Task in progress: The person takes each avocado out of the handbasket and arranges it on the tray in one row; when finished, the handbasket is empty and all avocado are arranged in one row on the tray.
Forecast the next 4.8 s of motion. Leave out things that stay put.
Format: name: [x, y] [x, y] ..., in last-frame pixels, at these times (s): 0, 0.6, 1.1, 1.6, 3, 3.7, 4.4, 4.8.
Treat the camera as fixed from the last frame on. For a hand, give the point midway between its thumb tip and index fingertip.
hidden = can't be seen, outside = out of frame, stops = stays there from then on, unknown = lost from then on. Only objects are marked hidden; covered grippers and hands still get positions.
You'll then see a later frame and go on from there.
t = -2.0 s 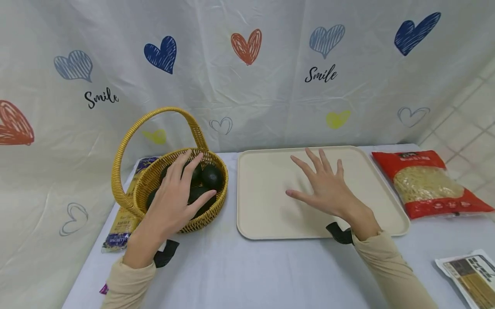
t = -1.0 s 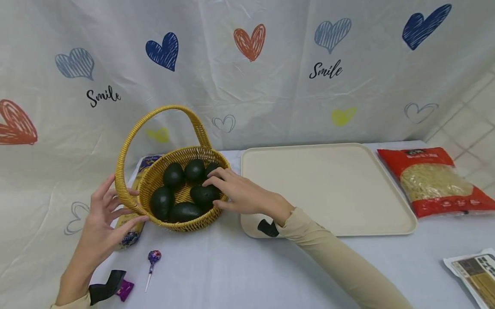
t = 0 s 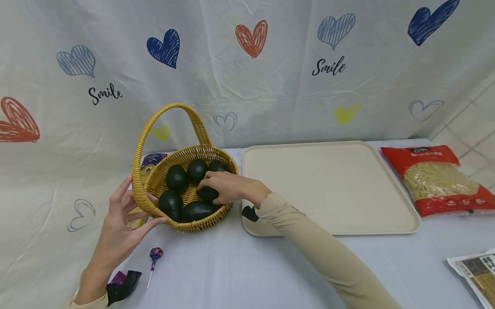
dark green avocado: [209, 191] [219, 179] [263, 165] [263, 180] [251, 180] stops
dark green avocado: [198, 211] [198, 211] [198, 211] [198, 211] [198, 211] [193, 210] [257, 169] [285, 188]
right hand: [211, 199] [219, 184] [262, 166] [265, 181] [221, 188] [195, 212] [257, 170] [285, 186]

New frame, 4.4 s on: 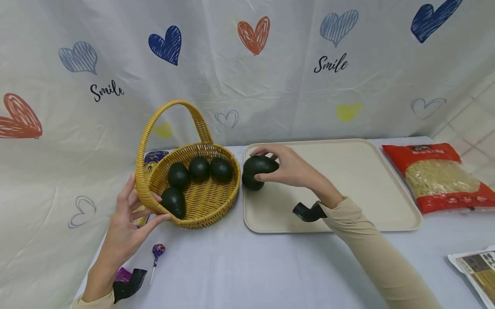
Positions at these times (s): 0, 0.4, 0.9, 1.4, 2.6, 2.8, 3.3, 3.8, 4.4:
dark green avocado: [261, 166] [287, 185] [276, 173] [275, 173] [276, 181] stops
dark green avocado: [173, 203] [173, 203] [173, 203] [173, 203] [173, 203] [172, 202] [171, 202] [183, 205] [180, 205]
right hand: [259, 168] [286, 183] [283, 168] [277, 173] [194, 196] [178, 201] [173, 203] [188, 202] [182, 209]

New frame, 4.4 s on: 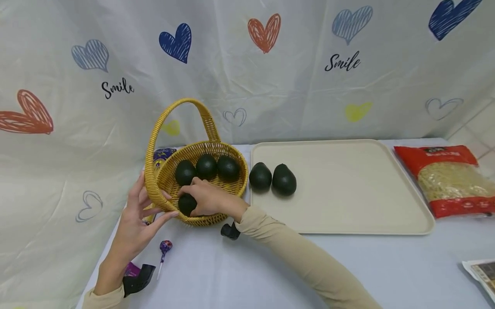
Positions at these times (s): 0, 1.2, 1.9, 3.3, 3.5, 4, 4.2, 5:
dark green avocado: [188, 203] [295, 157] [311, 180] [306, 174] [307, 175] stops
dark green avocado: [228, 168] [228, 168] [228, 168] [228, 168] [228, 168] [228, 168] [227, 169] [222, 189]
right hand: [189, 207] [293, 152] [311, 176] [314, 166] [314, 162] [253, 159] [228, 169] [219, 191]

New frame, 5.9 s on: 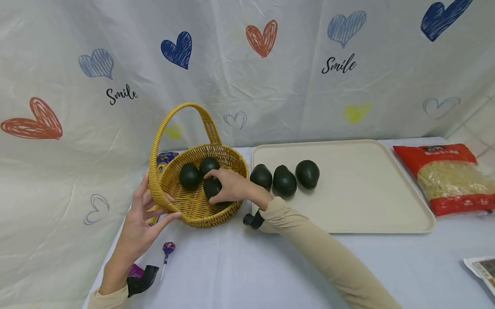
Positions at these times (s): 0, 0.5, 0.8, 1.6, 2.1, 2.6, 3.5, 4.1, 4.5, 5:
dark green avocado: [215, 190] [271, 155] [332, 158] [334, 179] stops
dark green avocado: [209, 167] [209, 167] [209, 167] [209, 167] [209, 167] [209, 167] [206, 170] [205, 169] [211, 180] [220, 200]
right hand: [213, 190] [269, 154] [330, 152] [338, 171] [341, 159] [255, 157] [206, 172] [207, 171] [208, 180] [213, 199]

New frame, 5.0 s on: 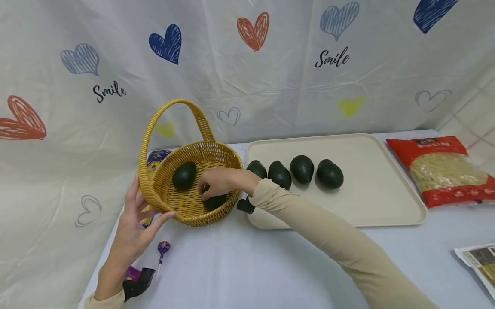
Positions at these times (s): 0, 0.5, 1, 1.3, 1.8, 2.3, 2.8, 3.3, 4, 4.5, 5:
dark green avocado: [214, 198] [213, 192] [273, 154] [344, 147] [361, 173] [357, 175] stops
dark green avocado: [184, 176] [184, 176] [184, 176] [184, 176] [184, 176] [184, 176] [184, 176] [184, 176] [182, 177] [187, 190] [190, 192]
right hand: [207, 197] [206, 189] [268, 148] [338, 139] [358, 164] [360, 163] [329, 140] [207, 165] [183, 174] [180, 187] [181, 190]

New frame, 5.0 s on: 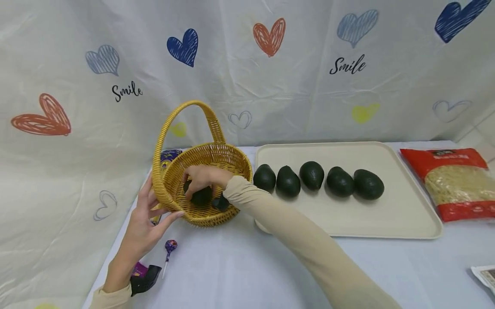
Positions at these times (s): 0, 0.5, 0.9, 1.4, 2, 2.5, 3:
dark green avocado: [199, 192] [245, 172] [359, 151] [408, 179] [403, 188] [399, 186] [398, 187]
right hand: [190, 190] [239, 170] [352, 142] [410, 167] [406, 173] [403, 175] [409, 166]

